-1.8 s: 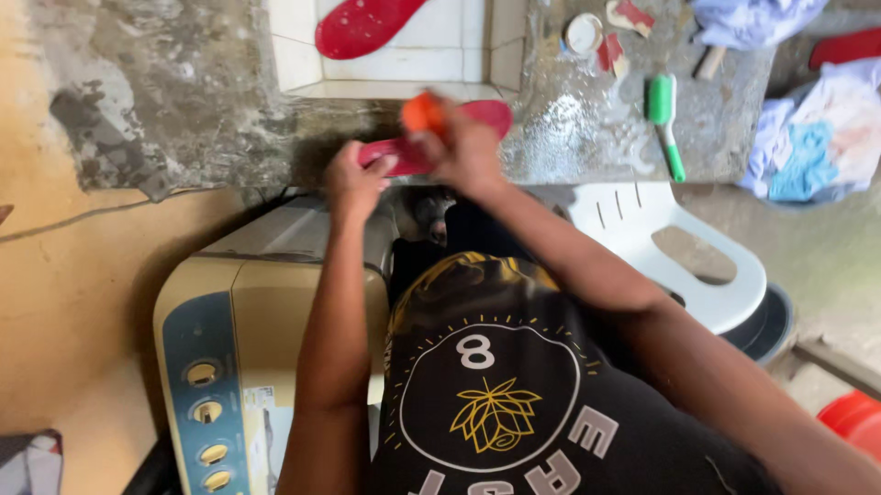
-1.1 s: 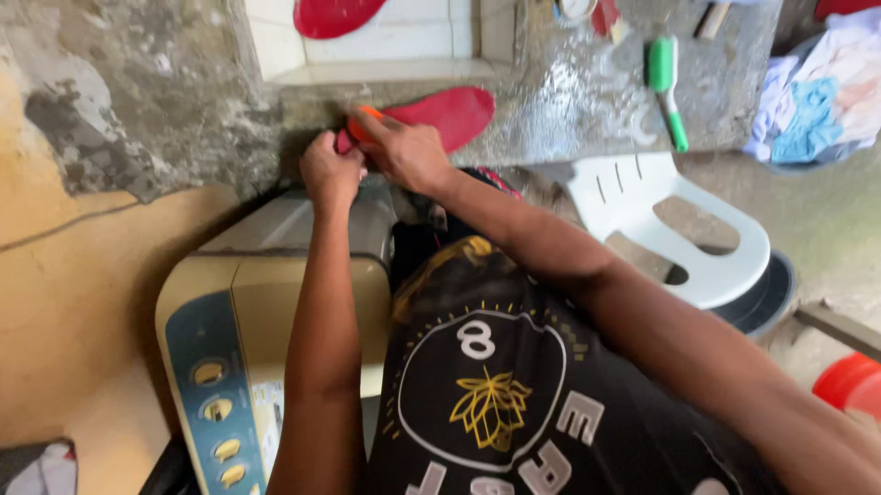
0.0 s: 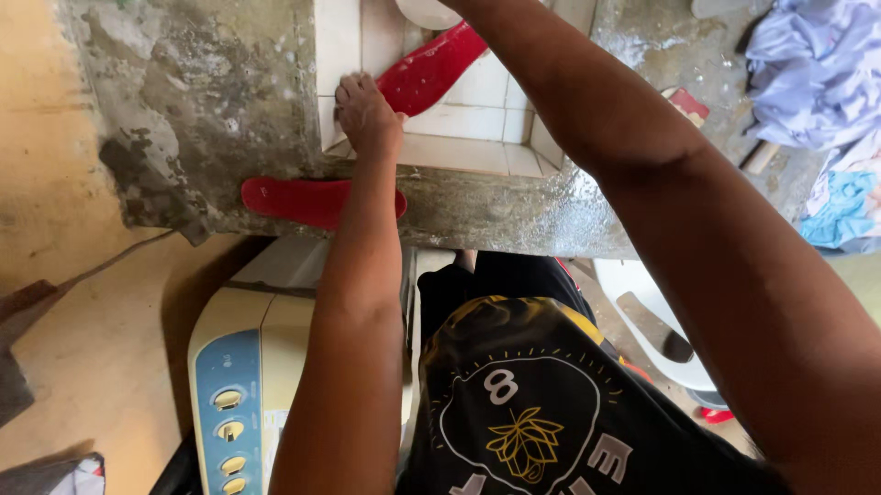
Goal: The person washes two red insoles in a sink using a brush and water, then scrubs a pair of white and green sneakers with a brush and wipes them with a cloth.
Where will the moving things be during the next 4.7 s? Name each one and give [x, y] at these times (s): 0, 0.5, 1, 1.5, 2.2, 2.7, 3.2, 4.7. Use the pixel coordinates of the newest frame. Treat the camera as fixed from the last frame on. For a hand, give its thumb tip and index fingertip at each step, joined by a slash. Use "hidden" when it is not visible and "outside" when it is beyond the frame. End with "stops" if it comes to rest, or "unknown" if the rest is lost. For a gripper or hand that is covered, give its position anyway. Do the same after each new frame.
red insole: [431, 69] [443, 96] [521, 221] [535, 231] [615, 257] [660, 234] [670, 268] [619, 265]
orange scrub brush: [515, 88] [482, 10] [522, 116] [556, 136] [616, 161] [636, 180] [629, 159] [618, 168]
left hand: [400, 118]/[368, 83] [432, 96]/[430, 91] [469, 211]/[453, 205] [474, 220]/[447, 218] [545, 213]/[529, 187] [607, 148]/[596, 147] [555, 229]/[543, 220] [520, 232]/[492, 228]

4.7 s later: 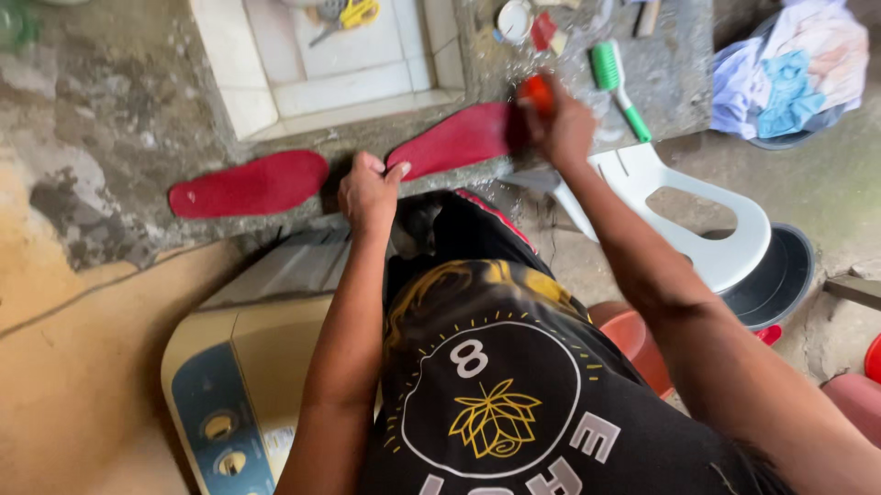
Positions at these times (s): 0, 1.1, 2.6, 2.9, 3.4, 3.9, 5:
red insole: [249, 186] [249, 186] [227, 88] outside outside outside outside
red insole: [458, 142] [333, 58] outside outside outside outside outside
orange scrub brush: [535, 96] [540, 56] stops
left hand: [407, 164]/[378, 168] [239, 7]/[246, 2] [192, 32]/[175, 35] outside outside outside outside
right hand: [510, 102]/[526, 71] [299, 15]/[311, 18] outside outside outside outside outside

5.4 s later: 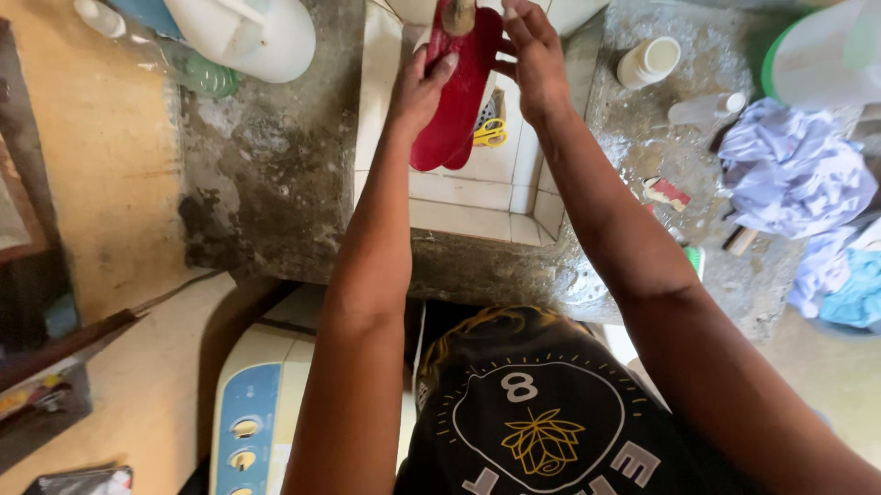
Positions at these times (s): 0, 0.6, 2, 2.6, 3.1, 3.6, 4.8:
red insole: [440, 103] [450, 99] [451, 95] [456, 95] [320, 212] [383, 136] [383, 136]
red insole: [471, 89] [470, 69] [476, 88] [486, 82] [388, 182] [346, 160] [346, 160]
left hand: [453, 56]/[450, 55] [446, 33]/[451, 58] [469, 28]/[470, 27] [499, 39]/[487, 25] [402, 217]/[375, 175] [309, 252]/[303, 244] [383, 268]/[389, 275]
right hand: [507, 13]/[498, 8] [560, 55]/[544, 52] [488, 120]/[492, 113] [531, 115]/[527, 103] unknown

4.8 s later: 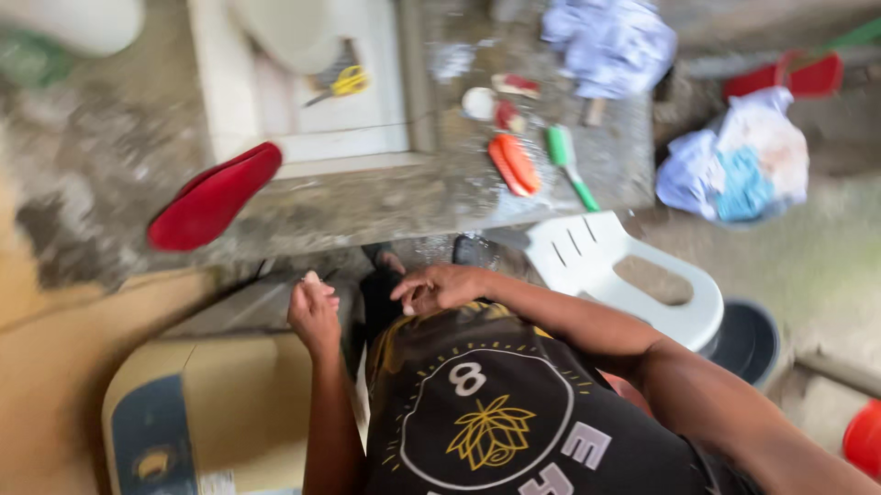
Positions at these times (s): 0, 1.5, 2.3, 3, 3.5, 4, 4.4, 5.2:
beige washing machine lid: [255, 406] [255, 406] [255, 406] [255, 406] [268, 421] [250, 493] outside outside
round white perforated spinner cover: hidden hidden hidden hidden hidden hidden [266, 442] [240, 477]
left hand: [312, 277]/[323, 285] [458, 262]/[447, 266] [431, 310]/[430, 316] [397, 295]/[394, 295] [344, 389]/[354, 376] [327, 458]/[319, 451] [315, 439]/[345, 417] [337, 364]/[338, 371]
right hand: [409, 311]/[394, 299] [611, 266]/[603, 271] [620, 252]/[612, 255] [586, 256]/[577, 253] [547, 239]/[538, 236] [530, 244]/[519, 240] [504, 234]/[489, 226] [515, 293]/[512, 292]

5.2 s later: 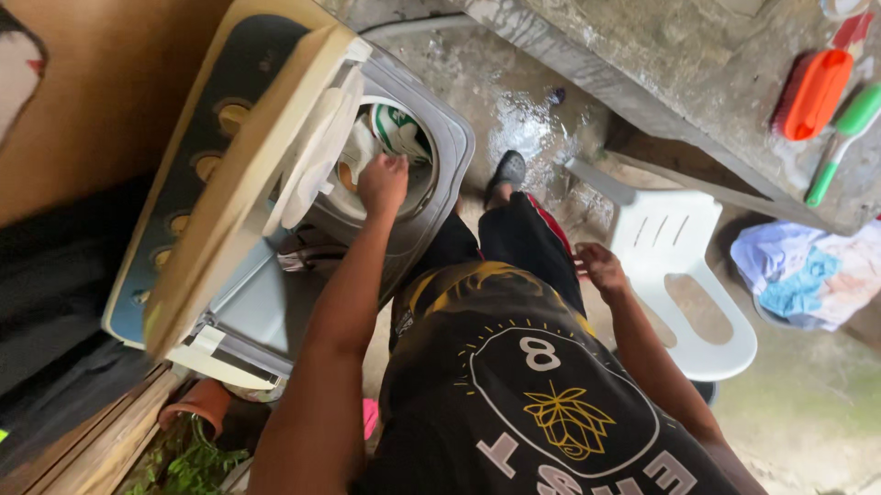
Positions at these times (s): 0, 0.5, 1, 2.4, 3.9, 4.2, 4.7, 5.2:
white and green sneaker: [392, 135] [376, 143] [377, 150] [429, 40] [421, 95] [436, 138] [382, 165] [356, 132]
left hand: [405, 158]/[397, 164] [405, 138]/[404, 144] [378, 177]/[366, 185] outside [367, 98]/[355, 83] [325, 97]/[350, 92] [316, 164]/[342, 156] [308, 150]/[336, 132]
right hand: [579, 247]/[573, 246] [591, 296]/[585, 296] [576, 249]/[571, 246] [511, 121]/[448, 102] [493, 139]/[453, 115] [504, 104]/[451, 137] [441, 106]/[424, 175] [444, 155]/[427, 161]

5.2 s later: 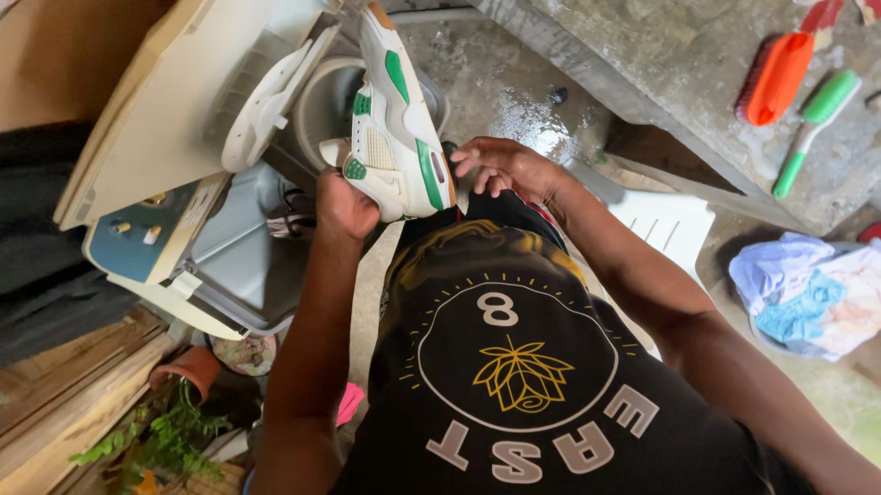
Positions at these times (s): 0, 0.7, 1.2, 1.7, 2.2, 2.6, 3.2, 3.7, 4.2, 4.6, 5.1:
white and green sneaker: [394, 131] [463, 134] [377, 180] [336, 266] [330, 249] [335, 240] [311, 221] [332, 235] [377, 248] stops
white and green sneaker: [370, 124] [370, 124] [370, 124] [370, 124] [369, 145] [358, 169] [401, 179] [465, 176] [489, 179] [519, 180] [596, 218]
left hand: [349, 144]/[375, 129] [432, 154]/[447, 140] [331, 182]/[349, 171] [323, 288]/[330, 266] [334, 262]/[332, 260] [366, 241]/[356, 234] [371, 227]/[359, 224] [355, 233]/[344, 236] [422, 189]/[432, 164] [456, 182]/[467, 152] [538, 204]/[533, 185]
right hand: [475, 154]/[457, 160] [536, 143]/[521, 144] [487, 145]/[472, 153] [356, 161]/[368, 147] [343, 167]/[360, 173] [354, 156]/[358, 165] [463, 224]/[443, 177] [498, 255]/[500, 194] [505, 241]/[530, 199] [524, 246]/[554, 205] [628, 233]/[625, 216]

